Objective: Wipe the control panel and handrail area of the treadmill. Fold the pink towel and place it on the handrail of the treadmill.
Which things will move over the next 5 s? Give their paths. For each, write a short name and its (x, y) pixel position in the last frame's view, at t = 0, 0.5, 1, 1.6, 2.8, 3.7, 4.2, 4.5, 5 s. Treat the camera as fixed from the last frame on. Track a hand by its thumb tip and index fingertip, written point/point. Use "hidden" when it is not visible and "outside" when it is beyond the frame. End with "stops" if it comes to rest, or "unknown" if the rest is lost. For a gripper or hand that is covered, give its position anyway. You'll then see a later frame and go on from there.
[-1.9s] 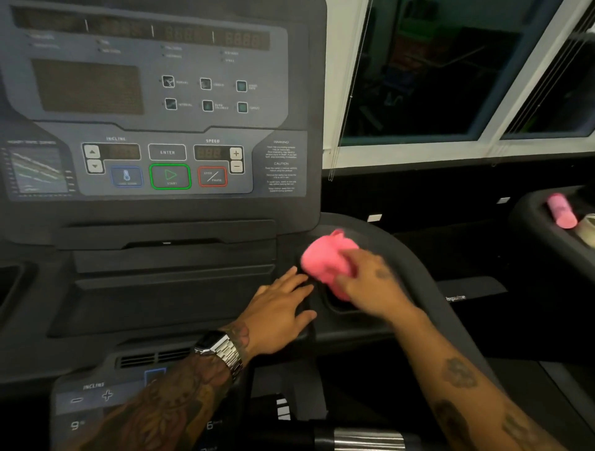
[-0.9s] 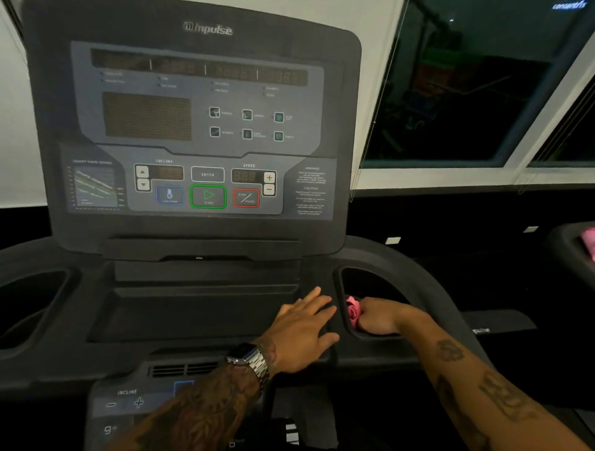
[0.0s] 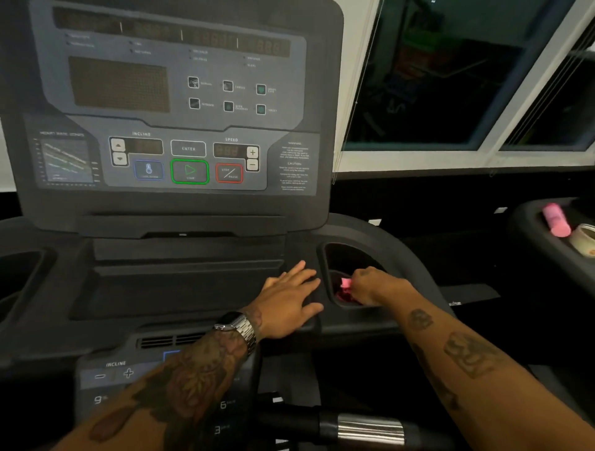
pink towel: (345, 287) (340, 250) (263, 257) (286, 257) (205, 347) (266, 284) (281, 271) (293, 258) (294, 267)
left hand: (322, 301)/(320, 274) (317, 305)/(318, 275) (216, 300)/(213, 286) (214, 305)/(201, 312) (194, 280)/(202, 280) (238, 301)/(242, 262) (243, 259)/(235, 238) (211, 272)/(187, 258) (254, 172)/(265, 171)
right hand: (341, 291)/(353, 287) (353, 258)/(342, 258) (257, 269)/(262, 249) (293, 269)/(289, 255) (212, 362)/(183, 354) (317, 245)/(277, 244) (332, 161)/(313, 152) (380, 135)/(363, 114) (334, 173)/(322, 198)

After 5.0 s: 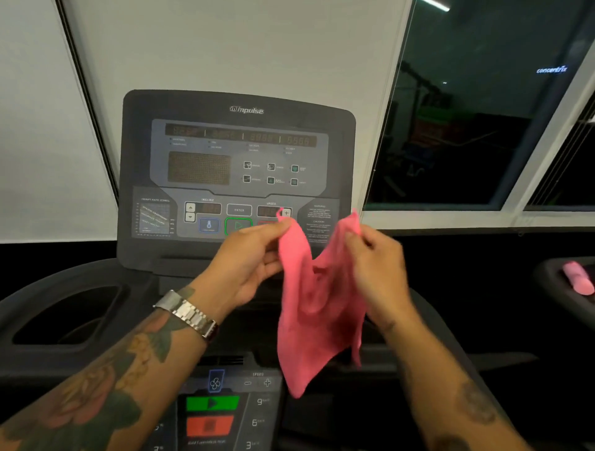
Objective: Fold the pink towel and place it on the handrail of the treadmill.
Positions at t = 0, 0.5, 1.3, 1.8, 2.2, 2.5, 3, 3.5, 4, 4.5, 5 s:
pink towel: (318, 298) (306, 341) (292, 280) (297, 252) (309, 264) (306, 343) (306, 346) (308, 344) (310, 343) (320, 302) (298, 278)
left hand: (291, 227)/(298, 226) (324, 232)/(318, 256) (263, 177)/(279, 187) (249, 182)/(249, 198) (257, 224)/(262, 238) (273, 299)/(266, 314) (273, 312)/(268, 320) (286, 355)/(287, 319) (282, 362)/(289, 345) (290, 275)/(293, 257) (276, 265)/(282, 242)
right hand: (347, 228)/(339, 246) (302, 274)/(300, 238) (352, 233)/(353, 229) (334, 192)/(340, 179) (364, 237)/(357, 226) (337, 304)/(335, 299) (332, 308)/(327, 307) (345, 353)/(353, 344) (343, 372)/(354, 348) (366, 264)/(365, 263) (339, 276)/(336, 259)

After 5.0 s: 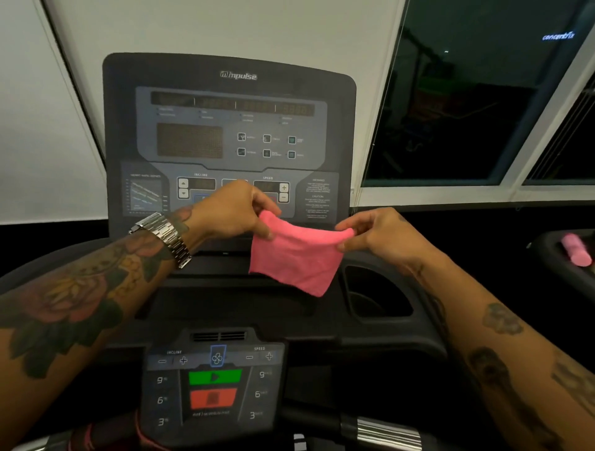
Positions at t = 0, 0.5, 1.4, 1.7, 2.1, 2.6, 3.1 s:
pink towel: (297, 254) (279, 234) (269, 267) (271, 228) (226, 272) outside outside
left hand: (274, 241)/(280, 217) (283, 188)/(290, 182) (239, 247)/(245, 242) (227, 232)/(236, 208) (172, 263)/(167, 256) outside outside
right hand: (339, 251)/(336, 234) (326, 236)/(314, 222) (296, 261)/(288, 247) (317, 227)/(309, 210) (271, 249)/(273, 246) (24, 323)/(26, 317) outside

